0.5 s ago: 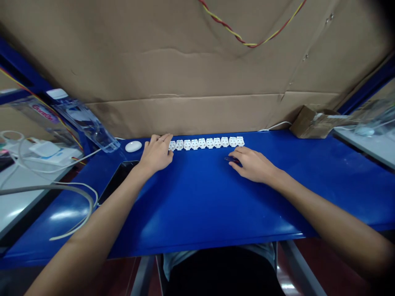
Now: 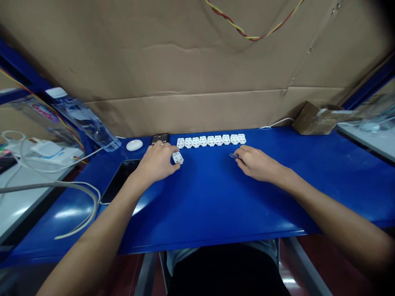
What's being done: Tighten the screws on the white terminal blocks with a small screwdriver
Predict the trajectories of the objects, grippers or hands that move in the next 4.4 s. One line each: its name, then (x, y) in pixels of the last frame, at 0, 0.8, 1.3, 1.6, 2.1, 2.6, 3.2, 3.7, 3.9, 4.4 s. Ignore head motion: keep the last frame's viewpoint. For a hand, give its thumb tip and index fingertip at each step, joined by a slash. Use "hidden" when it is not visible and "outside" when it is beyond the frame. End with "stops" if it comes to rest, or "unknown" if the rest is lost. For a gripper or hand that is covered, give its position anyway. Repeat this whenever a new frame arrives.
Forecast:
small purple-handled screwdriver: (233, 155) (226, 147) (224, 152) (223, 153) (223, 155) (221, 155) (221, 157) (219, 157) stops
white terminal block with prongs: (178, 158) (215, 169) (215, 170) (215, 171) stops
left hand: (178, 162)/(179, 153) (219, 179)/(224, 165) (219, 176)/(221, 169) (219, 177)/(221, 169) stops
right hand: (238, 158)/(236, 161) (224, 148)/(225, 134) (222, 155)/(218, 141) (221, 154)/(219, 140) (221, 155)/(218, 140) (221, 152)/(216, 141) (221, 150)/(217, 141) (219, 153)/(215, 145) (219, 154)/(216, 144) (220, 152)/(217, 143)

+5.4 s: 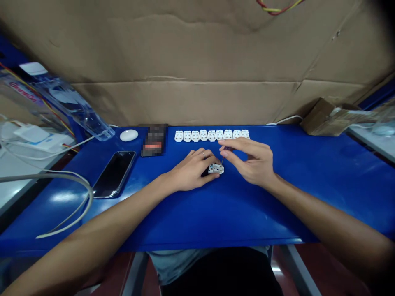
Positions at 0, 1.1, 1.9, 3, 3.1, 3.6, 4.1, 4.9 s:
left hand: (220, 175)/(220, 164) (168, 178)/(151, 160) (170, 176)/(152, 156) (206, 184)/(197, 160) (192, 185)/(177, 164) (171, 188)/(154, 171) (171, 188)/(154, 171) (215, 183)/(212, 158)
right hand: (223, 152)/(217, 141) (221, 152)/(214, 144) (220, 155)/(212, 148) (223, 158)/(217, 147) (223, 157)/(217, 147) (222, 159)/(216, 149) (222, 159)/(215, 150) (222, 153)/(217, 140)

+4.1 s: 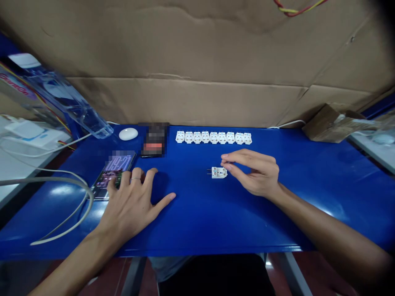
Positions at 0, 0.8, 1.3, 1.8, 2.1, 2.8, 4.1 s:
small purple-handled screwdriver: (224, 163) (227, 157) (229, 159) (230, 156) (226, 159) (228, 159) (227, 156)
left hand: (171, 191)/(154, 172) (216, 188)/(214, 162) (220, 178)/(224, 173) (222, 179)/(218, 172) (221, 178)/(222, 168) stops
right hand: (226, 166)/(220, 158) (226, 159)/(222, 147) (228, 157)/(226, 146) (229, 158)/(226, 143) (225, 159)/(223, 148) (224, 158)/(226, 147) (228, 162)/(224, 145)

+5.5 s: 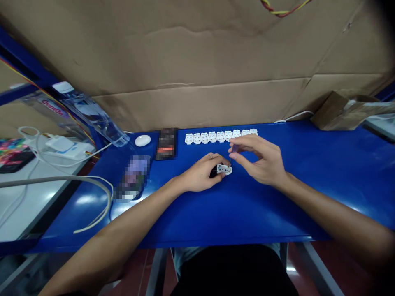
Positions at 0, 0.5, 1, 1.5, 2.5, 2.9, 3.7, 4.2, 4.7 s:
small purple-handled screwdriver: (234, 151) (233, 154) (234, 150) (231, 152) (231, 154) (224, 151) (219, 151) (221, 149) (228, 146)
white terminal block with prongs: (224, 169) (224, 170) (221, 170) (224, 176) (223, 171) (219, 169) (214, 166) stops
left hand: (223, 174)/(231, 168) (222, 176)/(231, 168) (223, 175)/(228, 169) (225, 168)/(226, 169) (224, 171)/(225, 168) (216, 167)/(222, 167) (213, 166)/(220, 166) (213, 165)/(219, 167) (217, 161)/(218, 162)
right hand: (232, 155)/(229, 141) (233, 158)/(229, 142) (235, 155)/(230, 138) (232, 156)/(226, 139) (231, 156)/(228, 140) (219, 159)/(216, 139) (218, 156)/(212, 139) (221, 153)/(214, 137) (229, 149)/(228, 130)

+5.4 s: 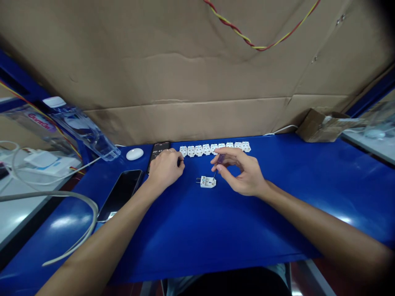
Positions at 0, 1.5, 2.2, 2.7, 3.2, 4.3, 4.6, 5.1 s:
left hand: (181, 162)/(182, 161) (214, 187)/(216, 180) (213, 188)/(217, 180) (213, 187)/(217, 181) (213, 186)/(217, 183) stops
right hand: (220, 168)/(215, 152) (216, 169)/(208, 155) (215, 168)/(208, 155) (214, 168)/(211, 158) (213, 169)/(211, 162) (215, 169)/(210, 158) stops

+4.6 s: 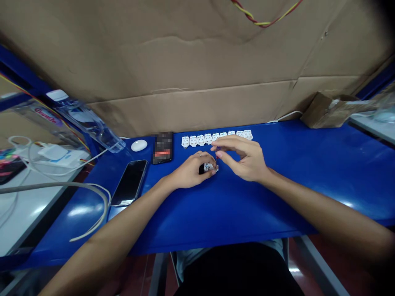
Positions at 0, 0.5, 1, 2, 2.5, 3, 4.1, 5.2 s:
small purple-handled screwdriver: (218, 155) (217, 155) (218, 153) (218, 151) (218, 152) (218, 152) (224, 146) (222, 150)
left hand: (215, 171)/(216, 171) (216, 171)/(216, 171) (214, 173)/(217, 171) (217, 170)/(217, 172) (217, 170)/(217, 171) (215, 172)/(217, 173) (216, 165)/(218, 166) (183, 151)/(186, 152)
right hand: (218, 155)/(211, 144) (217, 155)/(210, 144) (216, 155)/(211, 145) (219, 154)/(210, 142) (218, 156)/(211, 143) (219, 156)/(210, 141) (227, 146)/(221, 131) (223, 150)/(218, 139)

